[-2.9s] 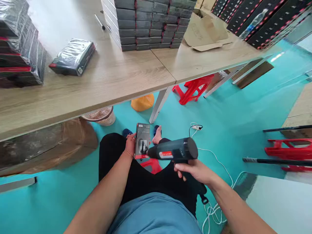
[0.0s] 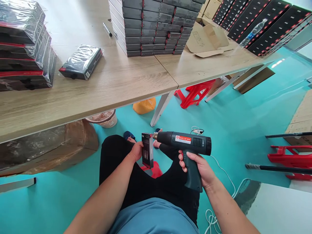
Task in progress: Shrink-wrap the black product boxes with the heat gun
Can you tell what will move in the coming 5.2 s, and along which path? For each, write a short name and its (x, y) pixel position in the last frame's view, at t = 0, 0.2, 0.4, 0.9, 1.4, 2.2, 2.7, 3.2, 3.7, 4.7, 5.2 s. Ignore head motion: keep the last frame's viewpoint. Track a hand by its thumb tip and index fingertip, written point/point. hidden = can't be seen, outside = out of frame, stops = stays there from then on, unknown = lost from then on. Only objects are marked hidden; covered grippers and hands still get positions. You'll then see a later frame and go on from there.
dark heat gun with red label: (188, 144) (191, 143) (196, 145) (180, 144) (193, 140) (183, 145) (178, 143) (179, 146) (187, 140) (175, 157) (172, 140)
black product box in shrink film: (148, 150) (149, 143) (150, 141) (147, 142) (149, 141) (146, 142) (145, 141) (144, 138) (148, 140) (139, 144) (144, 149)
left hand: (144, 145)/(144, 141) (146, 145)/(146, 140) (148, 144)/(146, 138) (146, 147)/(146, 141) (143, 145)/(146, 139) (144, 145)/(148, 140) (143, 144)/(147, 139) (144, 142)/(145, 136) (142, 143)/(144, 137) (137, 135)/(146, 137) (142, 135)/(149, 138)
right hand: (186, 152)/(180, 152) (189, 151)/(184, 151) (194, 153)/(189, 152) (177, 156)/(175, 156) (188, 149)/(185, 150) (182, 154)/(179, 154) (174, 155)/(172, 154) (176, 156)/(173, 156) (177, 150)/(177, 153) (174, 172)/(173, 174) (172, 152)/(169, 151)

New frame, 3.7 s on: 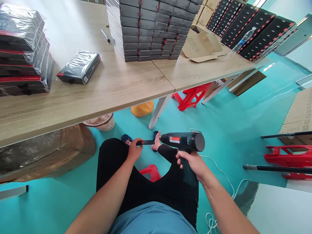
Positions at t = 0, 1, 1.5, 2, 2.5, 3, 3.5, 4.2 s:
dark heat gun with red label: (183, 142) (172, 159) (168, 142) (171, 151) (176, 154) (173, 162) (182, 142) (181, 157)
black product box in shrink film: (145, 142) (137, 147) (141, 151) (140, 146) (139, 146) (138, 146) (137, 147) (135, 147)
left hand: (139, 146)/(142, 140) (134, 138)/(143, 139) (139, 138)/(147, 141) (137, 138)/(143, 139) (132, 140)/(135, 142) (131, 140)/(135, 140) unknown
right hand: (174, 152)/(174, 155) (171, 174)/(170, 176) (169, 154)/(166, 153) (172, 162)/(171, 164) (169, 168)/(166, 171) (171, 175)/(169, 178) (178, 152)/(175, 152) (181, 168)/(178, 168)

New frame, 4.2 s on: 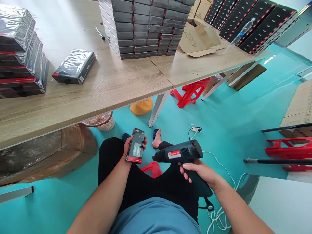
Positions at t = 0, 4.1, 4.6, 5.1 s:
black product box in shrink film: (136, 146) (102, 45) (103, 48) (103, 48)
black product box in shrink film: (75, 66) hidden (76, 67) (120, 132)
left hand: (134, 135)/(144, 135) (98, 53)/(99, 46) (92, 69)/(76, 57) (94, 100)/(123, 94)

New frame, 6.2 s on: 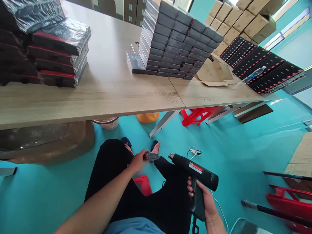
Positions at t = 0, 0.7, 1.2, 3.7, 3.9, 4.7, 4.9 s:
dark heat gun with red label: (196, 172) (196, 171) (186, 169) (171, 171) (172, 154) (168, 174) (184, 167)
black product box in shrink film: (152, 157) (153, 161) (151, 163) hidden (142, 163) (141, 158) (140, 153)
left hand: (149, 159)/(150, 153) (154, 163)/(151, 162) (152, 165)/(152, 164) unknown
right hand: (195, 179)/(190, 177) (194, 183)/(189, 182) (183, 181)/(179, 180) (168, 184)/(166, 183) (167, 165)/(167, 166) (167, 189)/(170, 191) (182, 177)/(177, 176)

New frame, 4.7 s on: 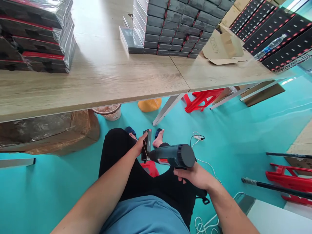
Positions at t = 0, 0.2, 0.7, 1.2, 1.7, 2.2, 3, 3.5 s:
dark heat gun with red label: (174, 157) (189, 151) (193, 151) (185, 145) (177, 142) (194, 142) (172, 150) (186, 146)
right hand: (174, 170)/(176, 172) (188, 159)/(183, 159) (191, 157)/(187, 157) (183, 153)/(178, 154) (174, 154)/(173, 155) (191, 148)/(187, 148) (172, 162)/(171, 163) (177, 156)/(174, 156)

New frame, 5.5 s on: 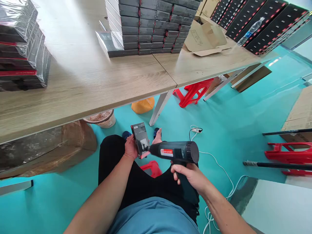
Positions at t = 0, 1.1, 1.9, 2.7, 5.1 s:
dark heat gun with red label: (176, 153) (181, 150) (169, 151) (184, 146) (176, 141)
black product box in shrink film: (141, 140) (140, 140) (140, 138) (138, 138) (144, 149)
left hand: (132, 133)/(140, 131) (129, 134)/(135, 135) (131, 135)/(136, 136) (130, 135)/(135, 136) (142, 144)/(141, 142)
right hand: (169, 166)/(169, 170) (175, 161)/(172, 160) (169, 163)/(165, 166) (181, 154)/(177, 153) (175, 153)/(174, 153)

